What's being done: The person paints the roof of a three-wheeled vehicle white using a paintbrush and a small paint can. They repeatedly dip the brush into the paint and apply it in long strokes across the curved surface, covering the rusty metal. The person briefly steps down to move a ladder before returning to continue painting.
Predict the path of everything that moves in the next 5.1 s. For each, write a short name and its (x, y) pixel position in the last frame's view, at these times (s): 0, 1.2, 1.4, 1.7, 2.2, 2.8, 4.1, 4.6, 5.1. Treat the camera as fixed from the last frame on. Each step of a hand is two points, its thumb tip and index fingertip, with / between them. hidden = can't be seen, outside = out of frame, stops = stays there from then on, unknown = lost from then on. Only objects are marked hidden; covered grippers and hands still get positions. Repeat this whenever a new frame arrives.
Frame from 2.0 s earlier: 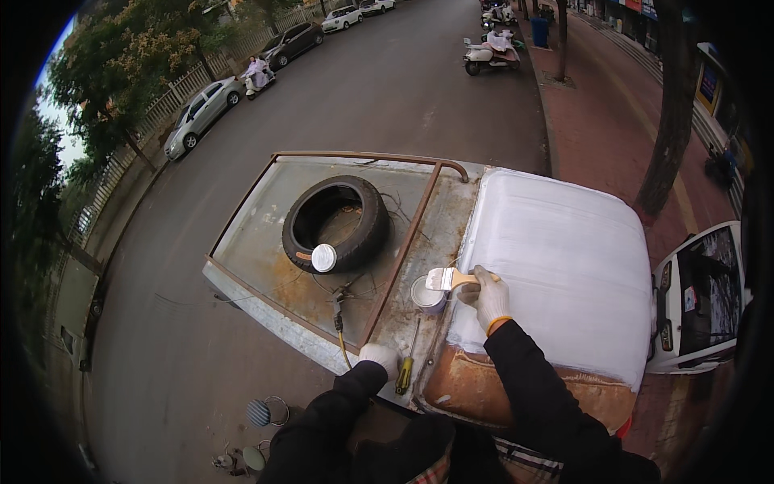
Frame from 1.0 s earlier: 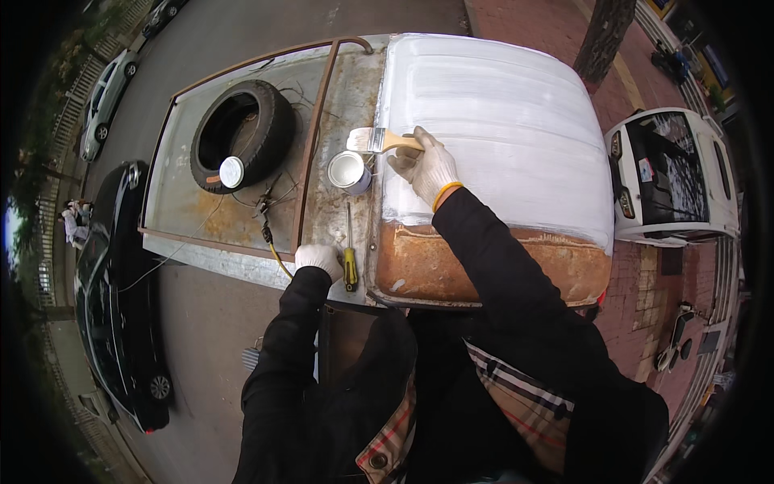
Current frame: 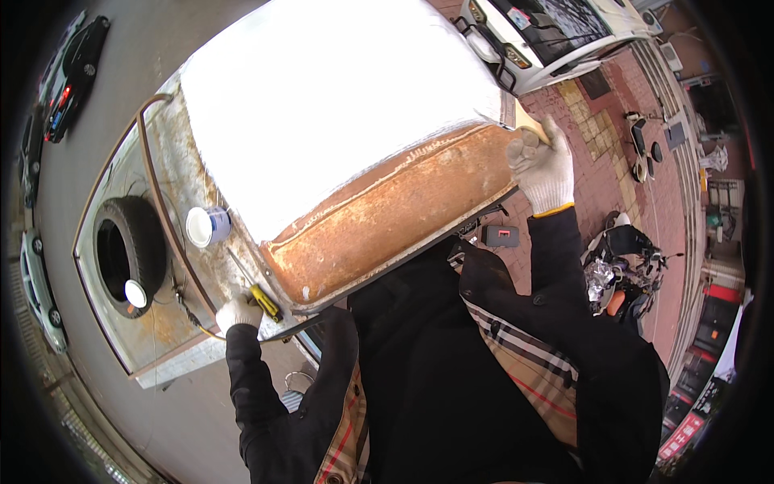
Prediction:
wooden-handled paintbrush: (514, 114) outside outside outside (426, 1) (480, 55) (473, 38) (531, 122) (480, 39)
left hand: (255, 301)/(250, 301) (247, 311)/(236, 322) (249, 317)/(238, 329) (248, 316)/(240, 332) (247, 312)/(239, 330) (250, 314)/(235, 319) (248, 317)/(230, 321) stops
right hand: (546, 119)/(531, 121) outside outside outside (445, 2)/outside (501, 51)/(496, 53) (493, 35)/(487, 37) (545, 108)/(543, 116) (484, 27)/(485, 36)

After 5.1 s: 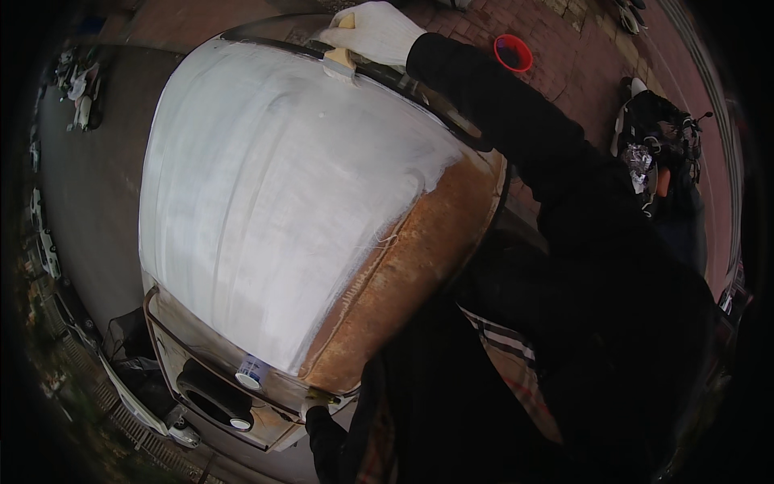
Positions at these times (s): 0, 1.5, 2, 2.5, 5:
wooden-handled paintbrush: (341, 58) (332, 56) (397, 83) (247, 29) hidden
right hand: (332, 42)/(348, 42) (333, 45)/(342, 47) (385, 72)/(388, 78) (242, 26)/(249, 27) unknown

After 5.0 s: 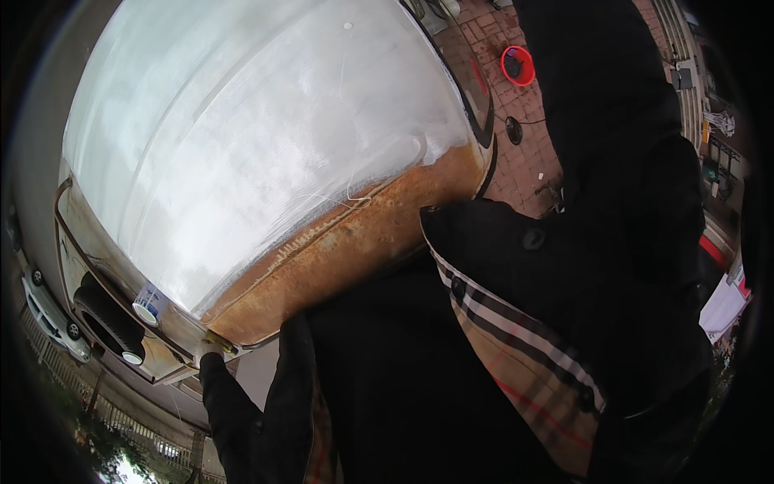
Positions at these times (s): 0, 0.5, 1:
left hand: (216, 340)/(208, 341) (186, 331)/(183, 319) (494, 228)/(485, 220)

